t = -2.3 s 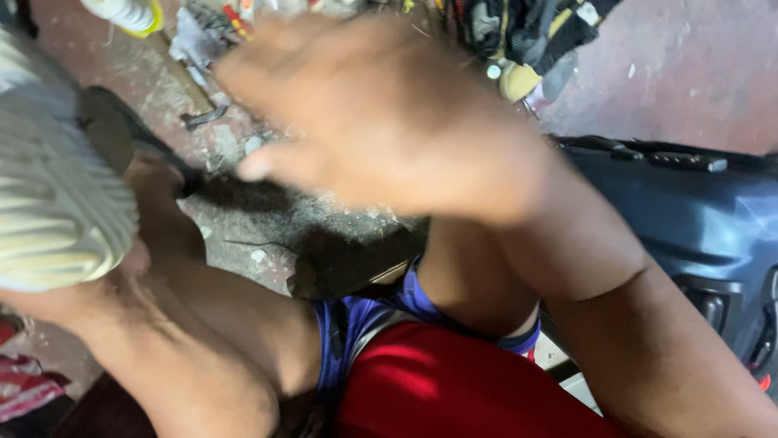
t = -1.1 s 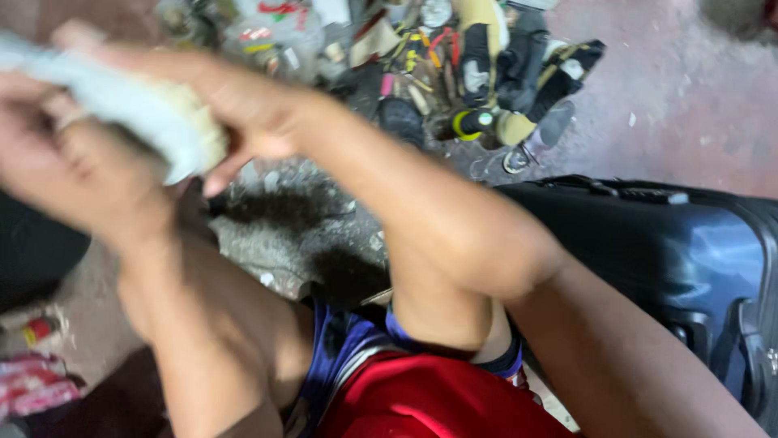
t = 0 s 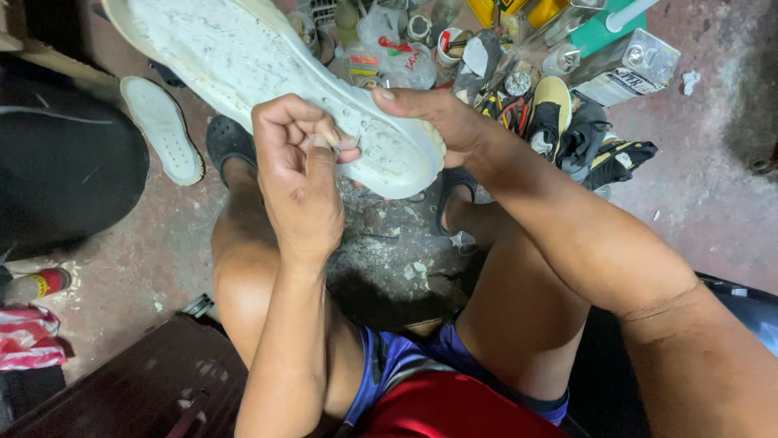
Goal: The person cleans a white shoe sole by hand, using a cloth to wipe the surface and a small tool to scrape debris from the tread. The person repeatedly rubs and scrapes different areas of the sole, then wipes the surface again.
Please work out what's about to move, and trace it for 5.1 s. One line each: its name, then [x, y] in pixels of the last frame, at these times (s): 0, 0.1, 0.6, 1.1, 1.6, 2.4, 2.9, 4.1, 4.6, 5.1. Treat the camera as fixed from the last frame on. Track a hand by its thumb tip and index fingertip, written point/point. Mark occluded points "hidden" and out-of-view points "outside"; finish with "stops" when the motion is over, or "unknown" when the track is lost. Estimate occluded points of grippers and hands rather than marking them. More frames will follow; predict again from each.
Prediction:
white shoe sole: [282, 79] [281, 80] [291, 94] [309, 88] [296, 79] [311, 76] [307, 83] [334, 86] [329, 92] [320, 96]
small translucent wiping scrap: [336, 141] [330, 142] [322, 145] [356, 143] [355, 138] [354, 129] [350, 141] [373, 147] [367, 148] [363, 156]
left hand: [319, 135]/[313, 113] [318, 140]/[311, 115] [331, 128]/[321, 113] [364, 146]/[347, 125] [359, 141]/[356, 134] [342, 128]/[340, 136] [332, 133]/[330, 135] [369, 147]/[367, 145] [354, 139]/[356, 142] [388, 138]/[367, 130]
right hand: [380, 89]/[338, 120] [379, 97]/[332, 123] [356, 102]/[330, 130] [373, 101]/[341, 109] [389, 80]/[344, 117] [371, 91]/[326, 90] [371, 106]/[327, 93] [392, 87]/[345, 75] [383, 89]/[334, 83] [378, 107]/[336, 93]

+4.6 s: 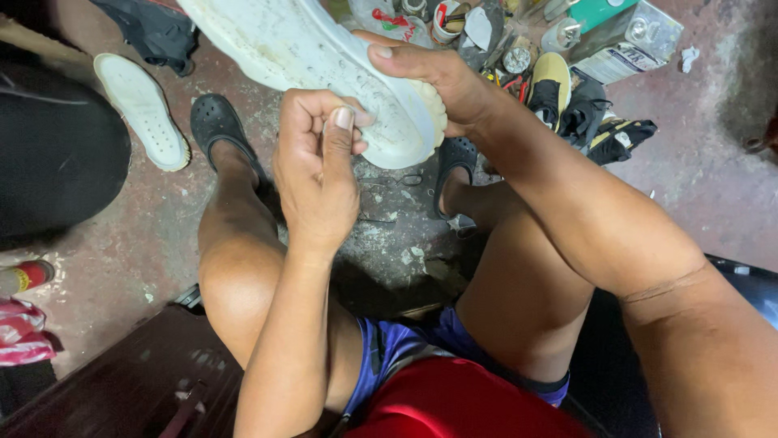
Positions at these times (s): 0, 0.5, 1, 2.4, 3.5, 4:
white shoe sole: [316, 58] [307, 64] [325, 60] [313, 55] [329, 51] [352, 49]
small translucent wiping scrap: [359, 119] [354, 128] [358, 141] [352, 165] [358, 118] [375, 114]
left hand: [344, 108]/[347, 113] [380, 108]/[358, 99] [390, 123]/[379, 120] [368, 130]/[358, 128] [378, 110]/[367, 101] [375, 123]/[369, 95]
right hand: [374, 53]/[321, 51] [369, 75]/[324, 63] [378, 65]/[333, 48] [388, 61]/[335, 50] [365, 67]/[329, 47] [379, 50]/[347, 2]

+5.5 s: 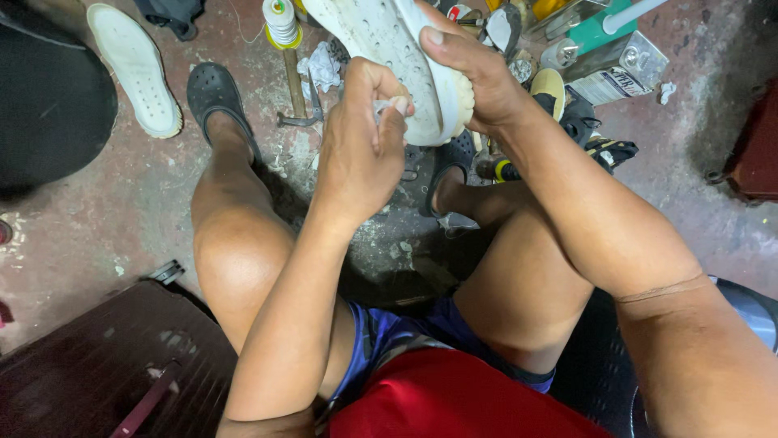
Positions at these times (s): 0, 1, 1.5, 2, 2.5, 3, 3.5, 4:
white shoe sole: [383, 39] [388, 41] [388, 44] [381, 40] [391, 36] [391, 43] [382, 34] [402, 21]
small translucent wiping scrap: [388, 107] hidden hidden hidden [396, 110] [389, 108] [372, 96] [363, 100]
left hand: [400, 101]/[390, 86] [422, 107]/[413, 102] [418, 119]/[412, 104] [422, 107]/[416, 91] [410, 104]/[412, 87] [384, 112]/[381, 100] [370, 90]/[365, 74] [362, 100]/[361, 79]
right hand: [430, 40]/[383, 3] [426, 37]/outside [432, 28]/[380, 12] [435, 18]/[379, 29] [442, 15]/[396, 35] [434, 12]/[389, 30] [431, 36]/[379, 8] [436, 86]/[385, 7]

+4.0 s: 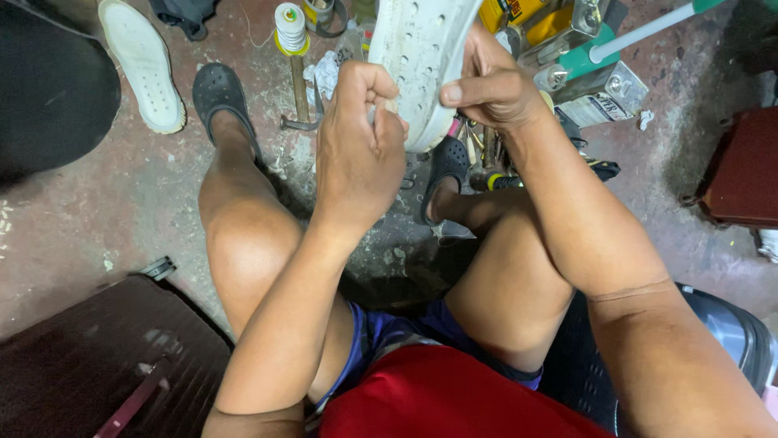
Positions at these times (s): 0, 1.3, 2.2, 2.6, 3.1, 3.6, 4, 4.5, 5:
white shoe sole: [423, 39] [456, 6] [446, 24] [449, 32] [442, 37] [432, 43] [441, 41] [433, 46] [428, 52]
left hand: [383, 107]/[384, 87] [434, 142]/[437, 114] [432, 172]/[435, 159] [452, 156]/[452, 137] [442, 147]/[441, 133] [447, 157]/[439, 147] [444, 147]/[435, 141] [439, 163]/[436, 155] [438, 167]/[433, 160]
right hand: [450, 100]/[407, 25] [482, 90]/[457, 23] [494, 88]/[427, 58] [510, 66]/[431, 49] [502, 66]/[422, 58] [486, 78]/[426, 55] [503, 69]/[423, 58] [486, 70]/[437, 57] [496, 71]/[420, 65]

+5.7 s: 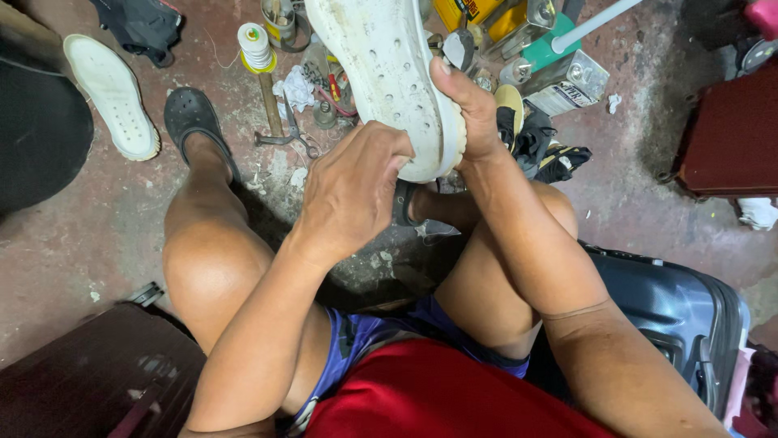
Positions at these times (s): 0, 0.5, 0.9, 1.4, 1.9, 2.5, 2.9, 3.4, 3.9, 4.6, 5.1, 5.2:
white shoe sole: [383, 58] [395, 56] [402, 60] [490, 86] [444, 96] [457, 81] [506, 106] [512, 92] [522, 77] [472, 104] [486, 125] [470, 108]
small translucent wiping scrap: hidden [369, 143] [362, 123] [351, 155] hidden hidden hidden [420, 137] [378, 217] hidden hidden hidden
left hand: [396, 161]/[404, 149] [381, 136]/[382, 135] [356, 116]/[360, 115] [368, 166]/[364, 161] [391, 165]/[380, 168] [385, 162]/[384, 138] [372, 143]/[364, 143] [418, 151]/[420, 133] [328, 185]/[337, 163] [386, 172]/[387, 157] [304, 58]/[308, 61] [356, 112]/[349, 108]
right hand: [443, 63]/[383, 64] [452, 60]/[400, 63] [463, 59]/[402, 55] [564, 40]/[472, 51] [514, 69]/[481, 92] [528, 62]/[514, 103] [568, 81]/[545, 120] [582, 70]/[552, 102] [577, 52]/[540, 38] [533, 72]/[512, 62] [521, 90]/[455, 72] [530, 78]/[452, 61]

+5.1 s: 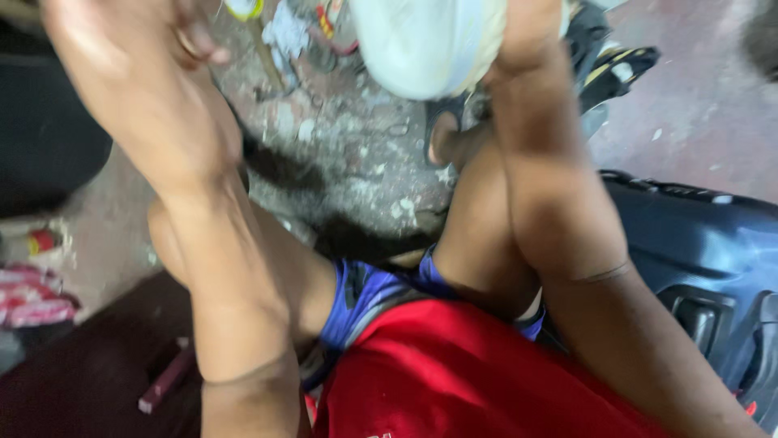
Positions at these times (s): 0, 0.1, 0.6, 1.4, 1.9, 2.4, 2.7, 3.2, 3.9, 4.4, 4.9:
white shoe sole: [423, 36] [390, 15] outside outside outside outside outside outside outside [284, 2] outside
left hand: outside [215, 42]/[223, 40] [426, 139]/[330, 10] [343, 65]/[286, 63] [310, 54]/[259, 5] [309, 47]/outside [316, 58]/[288, 6] [300, 57]/[282, 41] [315, 63]/[297, 53] [309, 75]/[290, 66] [310, 69]/[282, 31]
right hand: outside outside outside outside outside [382, 14]/outside [380, 19]/outside [358, 58]/[312, 8] [360, 77]/[319, 13] [371, 56]/[315, 20] [377, 39]/[317, 14]

